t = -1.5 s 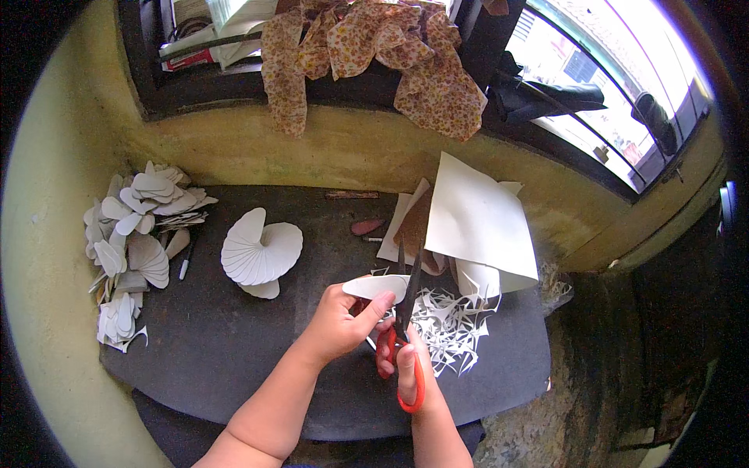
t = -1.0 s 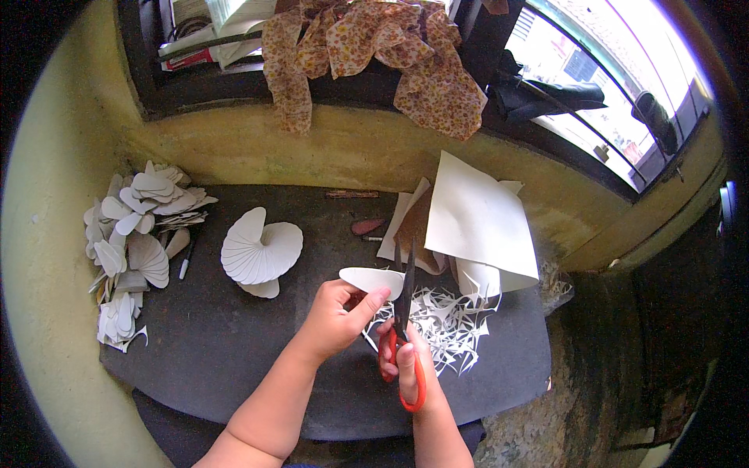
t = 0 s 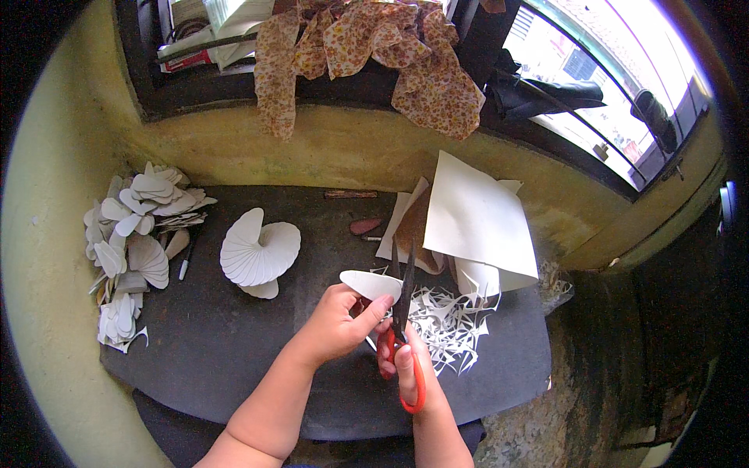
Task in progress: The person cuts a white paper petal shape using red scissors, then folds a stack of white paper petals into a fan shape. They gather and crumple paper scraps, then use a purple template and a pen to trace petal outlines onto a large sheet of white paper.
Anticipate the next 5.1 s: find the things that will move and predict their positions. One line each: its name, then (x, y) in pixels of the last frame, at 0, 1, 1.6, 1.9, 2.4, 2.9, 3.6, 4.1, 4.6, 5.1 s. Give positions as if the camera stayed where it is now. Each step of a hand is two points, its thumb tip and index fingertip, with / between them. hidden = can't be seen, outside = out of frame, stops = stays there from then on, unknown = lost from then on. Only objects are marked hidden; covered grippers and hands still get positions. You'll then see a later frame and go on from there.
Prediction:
white paper petal: (373, 285) (378, 273) (379, 277) (378, 277) (376, 274) (378, 276) (375, 271) (378, 276) (380, 270) (379, 268)
left hand: (390, 301)/(392, 299) (385, 293)/(387, 287) (390, 296)/(392, 291) (390, 295)/(394, 289) (386, 293)/(388, 287) (388, 295)/(390, 289) (383, 292)/(386, 286) (384, 298)/(385, 292) (382, 292)/(375, 300) (378, 289)/(373, 296)

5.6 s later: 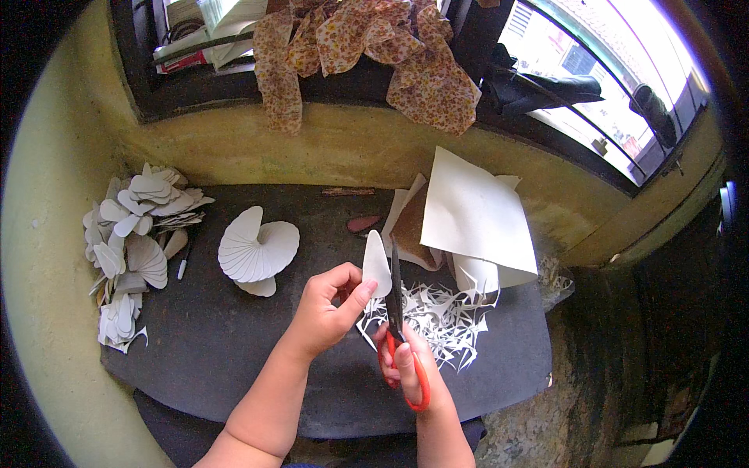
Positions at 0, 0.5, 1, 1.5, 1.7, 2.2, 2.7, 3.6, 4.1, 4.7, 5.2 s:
red-handled scissors: (398, 330) (397, 330) (409, 325) (399, 321) (395, 324) (380, 344) stops
white paper petal: (376, 264) (374, 264) (373, 264) (373, 258) (374, 258) (399, 302) (371, 231) (332, 242) (313, 252) (310, 262) (305, 262)
spiral fan of white paper petals: (258, 249) (258, 249) (258, 249) (258, 249) (258, 249) (258, 249) (258, 249) (287, 247) (283, 261) (287, 273) (290, 276)
right hand: (400, 344)/(377, 338) (401, 345)/(377, 341) (394, 333)/(390, 331) (398, 337)/(415, 309) (397, 338)/(412, 310) (422, 307)/(408, 305) (364, 240)/(371, 224) (322, 262)/(330, 243) (305, 273)/(313, 253) (305, 274)/(307, 269) (301, 281)/(302, 274)

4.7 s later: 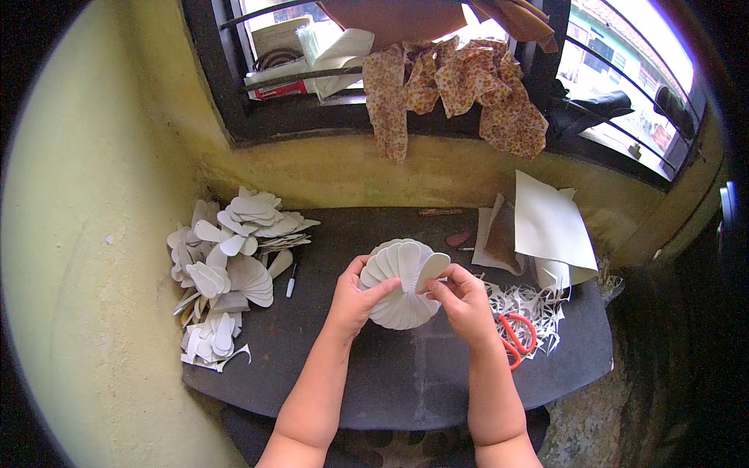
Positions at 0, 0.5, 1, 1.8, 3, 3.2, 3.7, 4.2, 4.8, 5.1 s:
right hand: (428, 282)/(428, 278) (424, 288)/(423, 283) (423, 290)/(423, 283) (424, 289)/(424, 281) (423, 291)/(425, 283) (422, 290)/(425, 282) (422, 290)/(426, 285) (422, 290)/(428, 278) (422, 289)/(432, 257) (423, 288)/(433, 257)

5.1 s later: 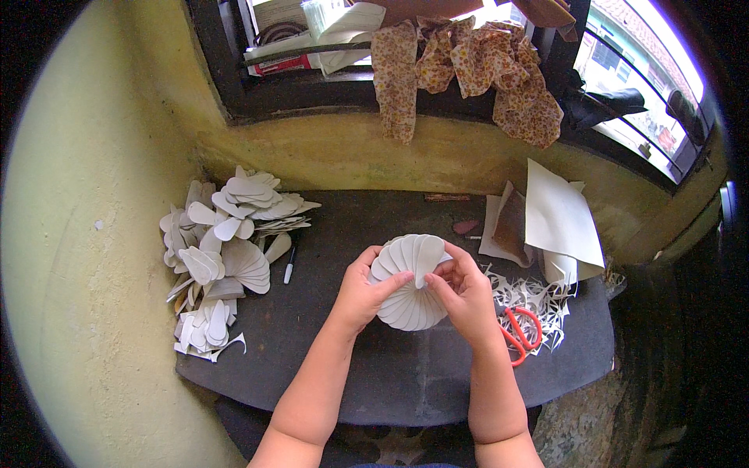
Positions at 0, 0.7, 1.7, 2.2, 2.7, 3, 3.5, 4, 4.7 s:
white paper petal: (427, 257) (429, 256) (431, 256) (431, 256) (427, 253) (431, 252) (435, 257) (437, 260) (440, 271)
right hand: (428, 278)/(439, 246) (430, 278)/(441, 248) (431, 278)/(446, 240) (430, 279)/(439, 243) (431, 273)/(440, 253) (420, 284)/(421, 289) (419, 286)/(422, 296) (425, 282)/(428, 292) (423, 283)/(420, 283)

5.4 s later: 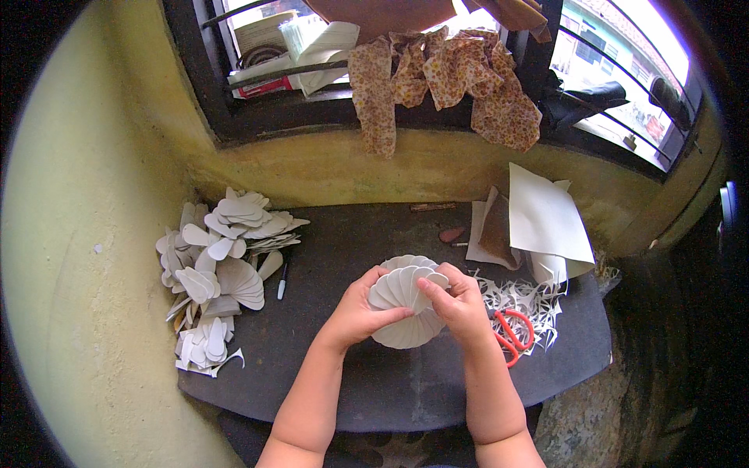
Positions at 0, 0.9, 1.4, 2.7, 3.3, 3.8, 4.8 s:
spiral fan of white paper petals: (407, 301) (396, 288) (397, 288) (388, 285) (396, 283) stops
left hand: (414, 313)/(403, 281) (396, 293)/(382, 265) (392, 283)/(379, 265) (370, 267)/(361, 257) (379, 271)/(374, 258) stops
right hand: (421, 278)/(425, 288) (404, 300)/(406, 296) (401, 297)/(405, 298) (433, 263)/(417, 269) (407, 293)/(414, 278) (406, 292)/(409, 284) (412, 291)/(412, 282)

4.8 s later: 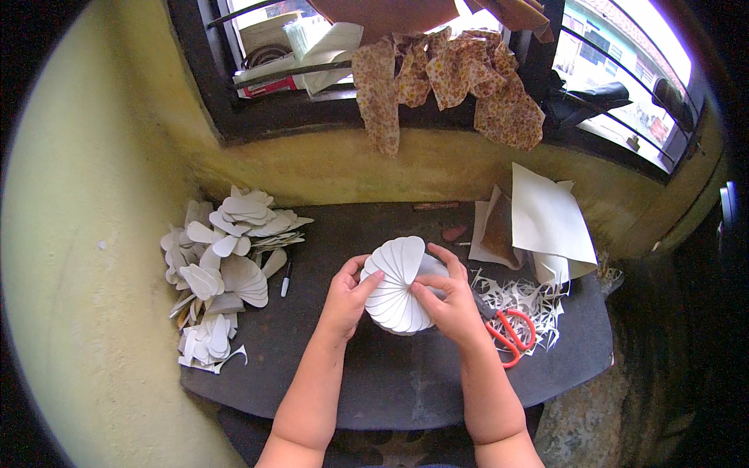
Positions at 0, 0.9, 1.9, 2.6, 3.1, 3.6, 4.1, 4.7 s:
spiral fan of white paper petals: (401, 285) (391, 247) (370, 263) (357, 260) (360, 249) (345, 269) (333, 264) (333, 264)
left hand: (381, 271)/(377, 258) (362, 257)/(371, 253) (337, 253)/(365, 246) (332, 261)/(348, 248) (339, 251)/(348, 229) (368, 293)/(358, 256) (398, 312)/(391, 289) (423, 351)/(428, 337)
right hand: (415, 289)/(415, 280) (412, 281)/(418, 261) (416, 284)/(397, 261) (412, 276)/(411, 258) (408, 264)/(408, 251) (409, 278)/(409, 273) (430, 339)/(429, 335) (498, 343)/(505, 315)

